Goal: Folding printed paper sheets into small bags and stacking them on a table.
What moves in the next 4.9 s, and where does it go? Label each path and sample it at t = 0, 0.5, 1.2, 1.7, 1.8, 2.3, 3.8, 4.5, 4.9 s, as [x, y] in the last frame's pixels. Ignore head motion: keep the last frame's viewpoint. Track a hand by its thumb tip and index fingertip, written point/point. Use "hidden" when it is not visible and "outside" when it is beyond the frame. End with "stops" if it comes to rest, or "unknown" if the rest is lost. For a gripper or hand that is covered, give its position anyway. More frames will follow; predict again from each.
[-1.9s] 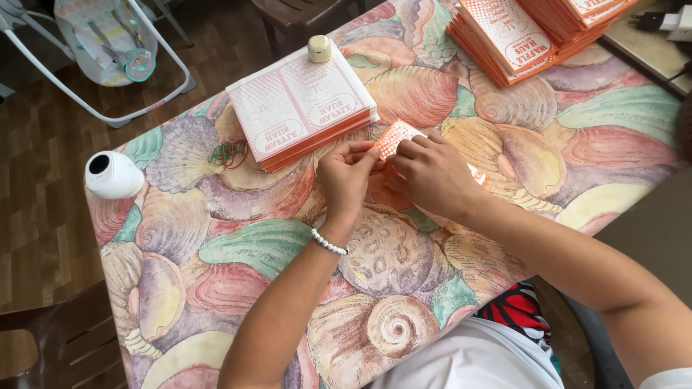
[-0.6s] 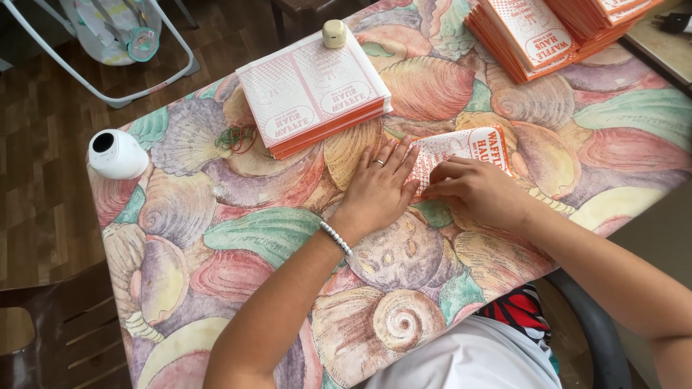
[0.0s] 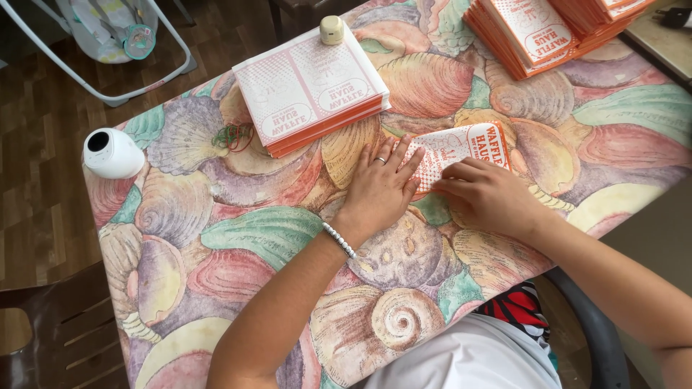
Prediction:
folded orange-and-white paper bag: [452, 153] [454, 153] [450, 157] [451, 158] [449, 158] [445, 160] [441, 164] [449, 157] [459, 116]
left hand: [419, 180]/[422, 150] [418, 185]/[422, 154] [417, 187]/[417, 153] [418, 188]/[420, 152] [416, 188]/[420, 151] [421, 190]/[421, 151] [415, 193]/[412, 152] [415, 191]/[428, 162] [421, 178]/[413, 123]
right hand: [439, 195]/[434, 190] [435, 193]/[430, 193] [472, 189]/[459, 185] [481, 193]/[464, 188] [489, 192]/[473, 186] [476, 173]/[459, 159] [442, 162]/[424, 143] [465, 134]/[458, 124] [490, 79]/[483, 86]

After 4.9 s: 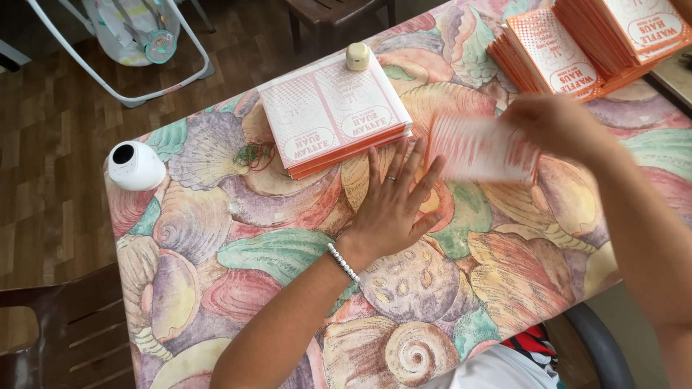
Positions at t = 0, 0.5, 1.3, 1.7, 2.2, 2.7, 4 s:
folded orange-and-white paper bag: [483, 150] [540, 46] [528, 55] stops
left hand: [444, 213]/[441, 158] [406, 167]/[385, 120] [321, 158]/[318, 134] [320, 146]/[309, 126] [318, 150]/[269, 116] [313, 147]/[285, 134] [304, 142]/[304, 142]
right hand: [516, 116]/[508, 120] [519, 65]/[538, 39] [326, 152]/[323, 146] [325, 144]/[326, 144] [331, 134]/[326, 120] [331, 122]/[346, 123] [325, 124]/[325, 128]

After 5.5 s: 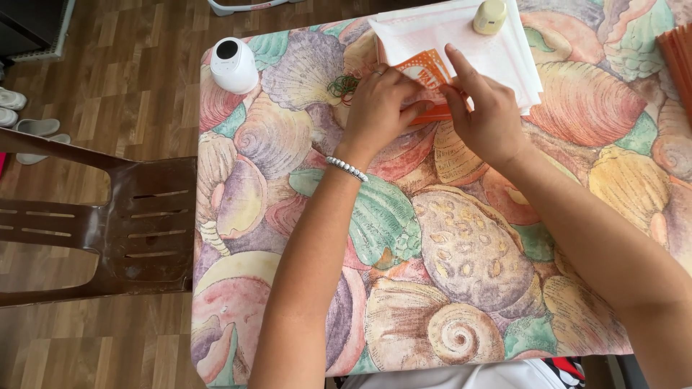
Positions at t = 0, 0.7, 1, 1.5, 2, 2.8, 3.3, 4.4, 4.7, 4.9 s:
bunch of printed paper sheets: [454, 58] [445, 68] [435, 67] [477, 83] [478, 102] [477, 102] [477, 101] [491, 105] [483, 111] [487, 136]
small cream-colored case: [490, 16] [490, 2] outside [500, 0] stops
left hand: [435, 102]/[426, 87] [387, 61]/[383, 47] [379, 58]/[380, 52] [399, 90]/[400, 76] [397, 104]/[396, 114] [403, 110]/[399, 86] [399, 112]/[396, 81] [412, 116]/[407, 86] [410, 118]/[404, 88] [425, 132]/[429, 110]
right hand: [450, 86]/[452, 49] [492, 2]/outside outside [522, 99]/[532, 87] [530, 117]/[542, 90] [521, 121]/[529, 108] [521, 122]/[522, 122] [551, 95]/[654, 24] [476, 75]/[500, 60] [492, 80]/[508, 87]

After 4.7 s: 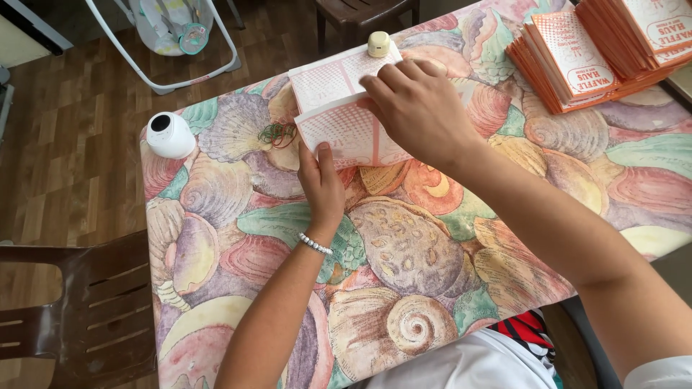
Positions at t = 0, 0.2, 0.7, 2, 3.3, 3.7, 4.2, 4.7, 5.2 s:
bunch of printed paper sheets: [375, 128] [384, 146] [422, 227] [418, 224] [421, 227] stops
left hand: [323, 145]/[314, 123] [336, 153]/[336, 136] [336, 189]/[338, 183] [347, 196]/[355, 196] [353, 201]/[352, 214] [347, 204]/[342, 216] [368, 216]/[373, 189] [368, 211]/[385, 185] [383, 217]/[392, 191]
right hand: [356, 102]/[371, 88] [371, 103]/[386, 106] [399, 181]/[397, 181] [398, 182]/[400, 186] [406, 193]/[375, 190] [403, 193]/[368, 191] [420, 191]/[407, 187] [419, 188]/[414, 187] [444, 185]/[437, 183]

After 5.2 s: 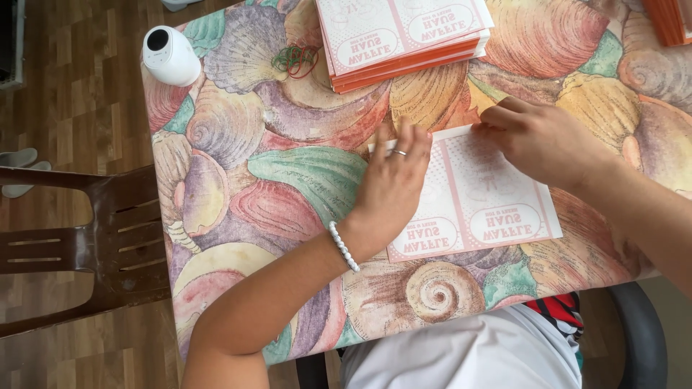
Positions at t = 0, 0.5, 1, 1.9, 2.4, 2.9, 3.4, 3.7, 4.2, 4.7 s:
bunch of printed paper sheets: [456, 190] [456, 190] [457, 191] [454, 189] [457, 189] [461, 186] [510, 108] [467, 110] [476, 190] [445, 205]
left hand: [412, 171]/[426, 140] [419, 155]/[446, 128] [424, 156]/[451, 127] [426, 155]/[447, 132] [429, 149]/[423, 130] [475, 145]/[466, 132] [424, 119]/[419, 132] [424, 120]/[427, 120] [393, 169]/[393, 142] [383, 180]/[371, 150]
right hand: [494, 136]/[484, 133] [506, 132]/[484, 129] [505, 132]/[473, 123] [492, 134]/[476, 122] [520, 123]/[507, 130] [603, 79]/[584, 73] outside [424, 103]/[436, 44] [406, 89]/[409, 85] [384, 138]/[376, 130]

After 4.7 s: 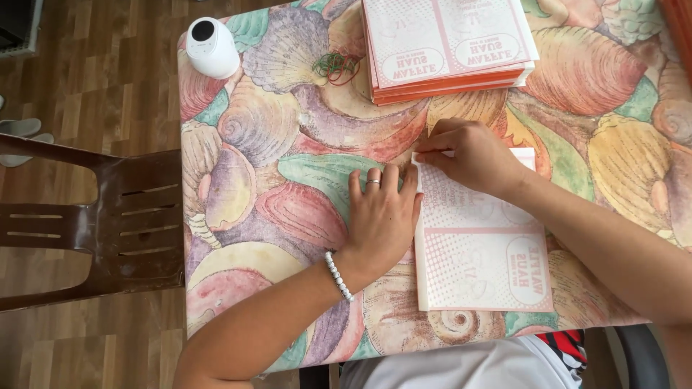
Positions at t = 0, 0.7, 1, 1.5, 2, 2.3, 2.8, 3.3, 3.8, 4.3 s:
left hand: [420, 197]/[412, 167] [422, 196]/[411, 162] [422, 196]/[415, 154] [420, 195]/[410, 165] [420, 195]/[409, 163] [420, 197]/[411, 162] [420, 193]/[437, 158] [421, 198]/[436, 160] [425, 197]/[441, 160] [429, 186]/[451, 160]
right hand: [422, 156]/[415, 147] [422, 158]/[421, 156] [428, 164]/[425, 165] [443, 169]/[447, 172] [442, 170]/[448, 175] [441, 170]/[443, 172] [483, 177]/[465, 166] [526, 176]/[503, 166] [527, 175]/[502, 163] [524, 175]/[480, 161]

